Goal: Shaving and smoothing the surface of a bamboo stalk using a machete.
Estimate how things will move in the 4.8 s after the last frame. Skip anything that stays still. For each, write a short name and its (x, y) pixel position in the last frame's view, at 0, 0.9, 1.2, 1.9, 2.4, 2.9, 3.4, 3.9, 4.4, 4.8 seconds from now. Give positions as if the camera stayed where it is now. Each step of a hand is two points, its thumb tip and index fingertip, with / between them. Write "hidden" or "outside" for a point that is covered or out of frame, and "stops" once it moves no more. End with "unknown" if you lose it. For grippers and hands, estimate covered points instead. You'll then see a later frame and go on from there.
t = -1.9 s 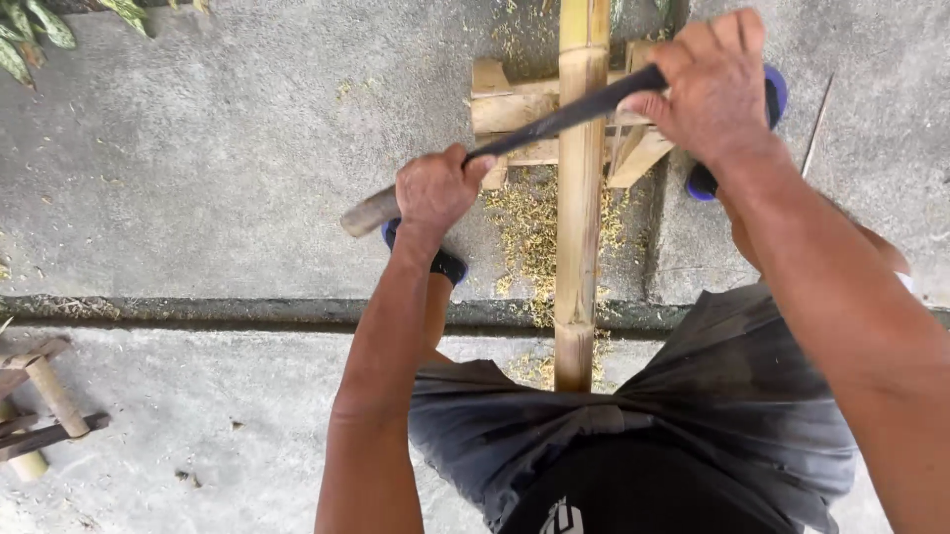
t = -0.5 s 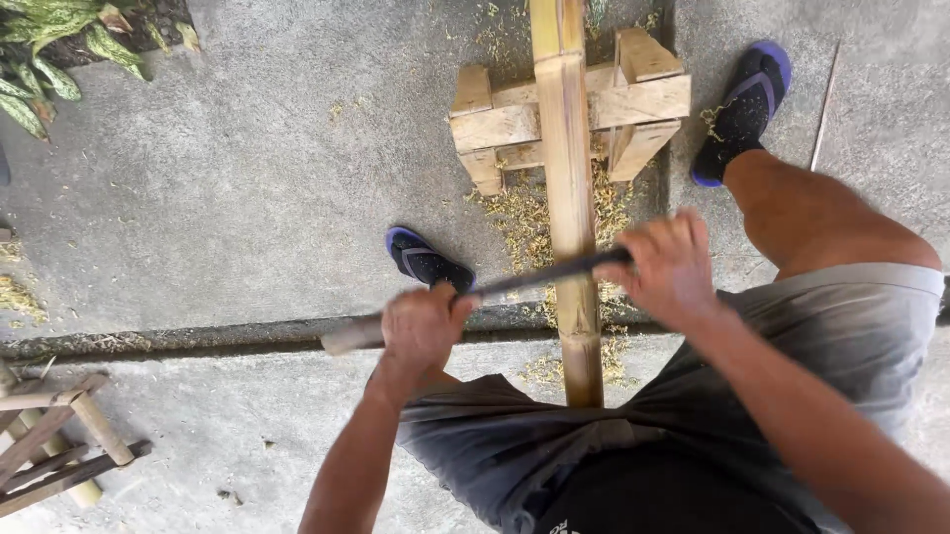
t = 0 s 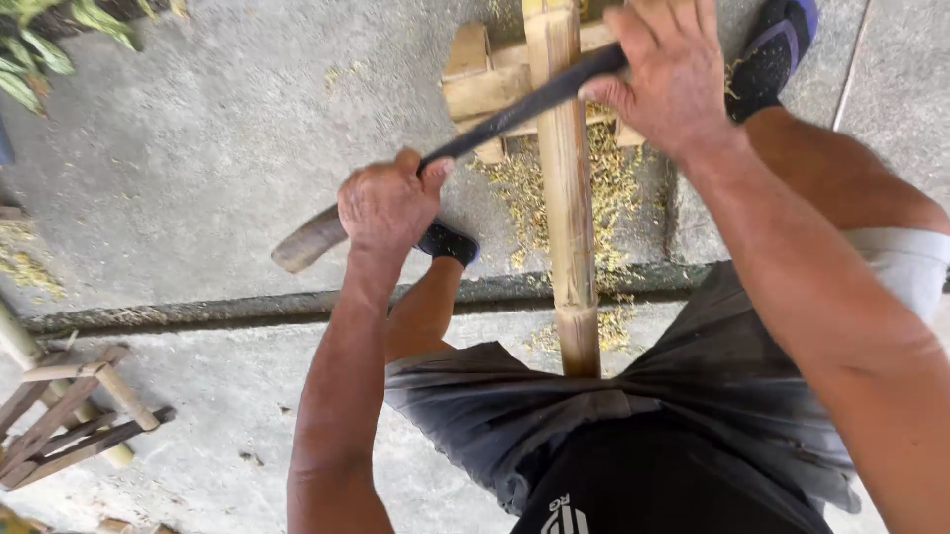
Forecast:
machete with wooden handle: (468, 139) (488, 242) (491, 260) (501, 240) (484, 190) (487, 179) (497, 250) (478, 203) (495, 251) (485, 197)
left hand: (451, 168)/(413, 186) (470, 264)/(441, 274) (464, 272)/(435, 280) (462, 262)/(436, 271) (448, 213)/(421, 227) (455, 210)/(436, 218) (462, 274)/(439, 277) (456, 224)/(425, 235) (465, 258)/(435, 272) (455, 222)/(427, 233)
right hand: (582, 101)/(613, 33) (580, 225)/(616, 178) (588, 227)/(619, 193) (592, 210)/(615, 174) (576, 150)/(610, 116) (561, 134)/(584, 90) (580, 233)/(609, 192) (580, 182)/(616, 144) (581, 221)/(613, 191) (576, 167)/(607, 135)

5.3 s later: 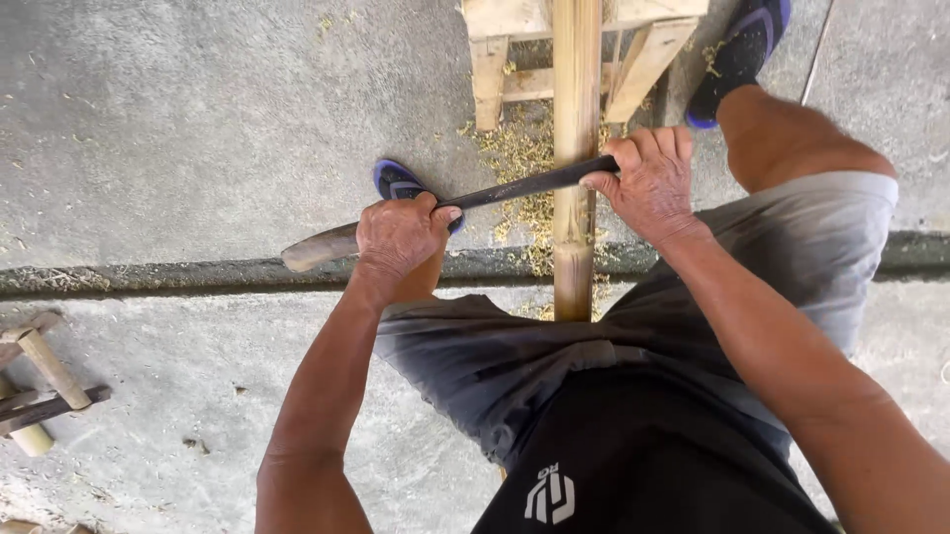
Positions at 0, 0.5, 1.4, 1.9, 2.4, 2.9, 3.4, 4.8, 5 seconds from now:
machete with wooden handle: (482, 197) (486, 227) (489, 228) (488, 223) (494, 210) (484, 241) (481, 260) (497, 226) (490, 203)
left hand: (458, 208)/(428, 215) (458, 235)/(430, 242) (462, 234)/(433, 245) (464, 242)/(436, 249) (464, 223)/(434, 228) (457, 256)/(431, 258) (460, 258)/(430, 259) (484, 233)/(451, 237) (477, 210)/(447, 224)
right hand: (584, 180)/(610, 149) (582, 217)/(612, 185) (584, 204)/(615, 170) (586, 211)/(613, 180) (593, 197)/(615, 173) (590, 231)/(607, 211) (586, 249)/(604, 229) (926, 106)/(924, 105) (910, 113)/(927, 86)

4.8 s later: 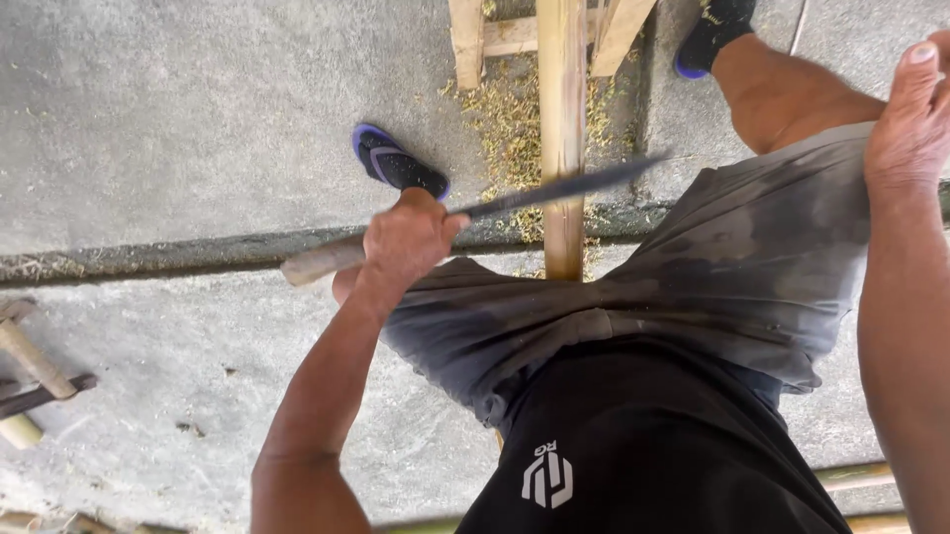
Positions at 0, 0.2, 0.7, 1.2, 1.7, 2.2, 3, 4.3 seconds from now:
machete with wooden handle: (482, 209) (474, 186) (492, 199) (427, 187) (360, 216) (335, 171) (386, 124) (436, 190)
long yellow bamboo stalk: (561, 131) (561, 131) (561, 131) (584, 186) (565, 203) (540, 181) (564, 165) (572, 183)
left hand: (469, 217)/(435, 223) (461, 193)/(430, 209) (480, 213)/(451, 215) (431, 230)/(438, 240) (387, 231)/(388, 236) (363, 179)/(360, 187) (405, 153)/(404, 160) (451, 222)/(459, 237)
right hand: (917, 61)/(913, 62) (901, 70)/(916, 42) (909, 46)/(909, 44) (555, 278)/(605, 239) (539, 278)/(570, 247) (534, 270)/(548, 239) (529, 290)/(582, 262) (540, 272)/(585, 239)

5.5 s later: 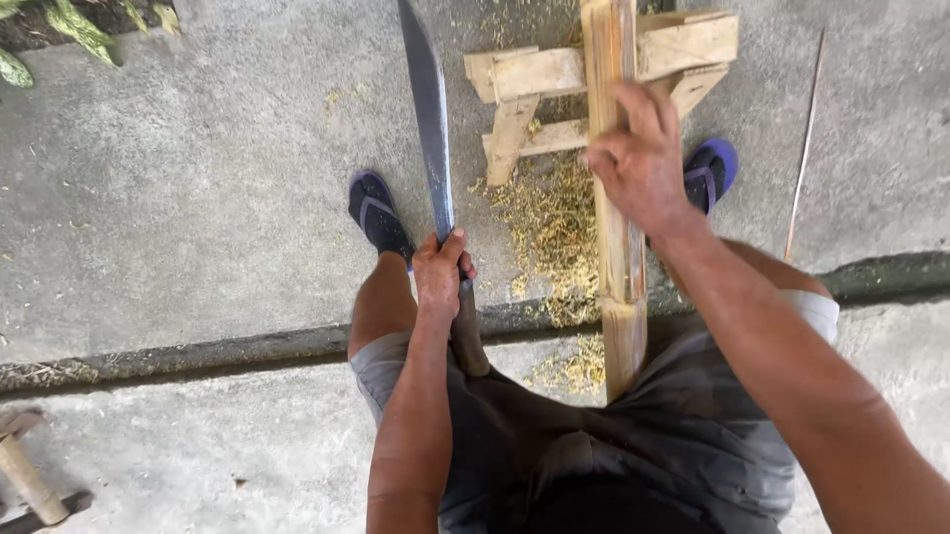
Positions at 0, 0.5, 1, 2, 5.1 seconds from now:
machete with wooden handle: (441, 200) (442, 197) (445, 202) (586, 181) outside
left hand: (462, 233)/(462, 244) (463, 233)/(463, 245) (465, 233)/(466, 245) (569, 209)/(544, 223) (522, 22)/(469, 48)
right hand: (579, 165)/(589, 157) (601, 189)/(597, 129) unknown

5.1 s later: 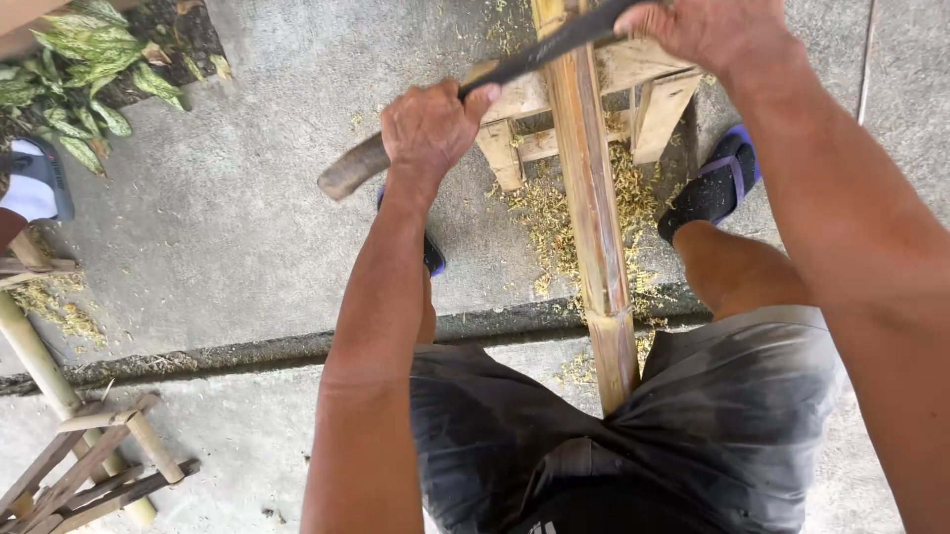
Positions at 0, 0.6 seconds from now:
machete with wooden handle: (512, 68) (537, 167)
left hand: (497, 95)/(456, 117) (519, 189)/(484, 208)
right hand: (612, 27)/(654, 7) (627, 148)/(679, 109)

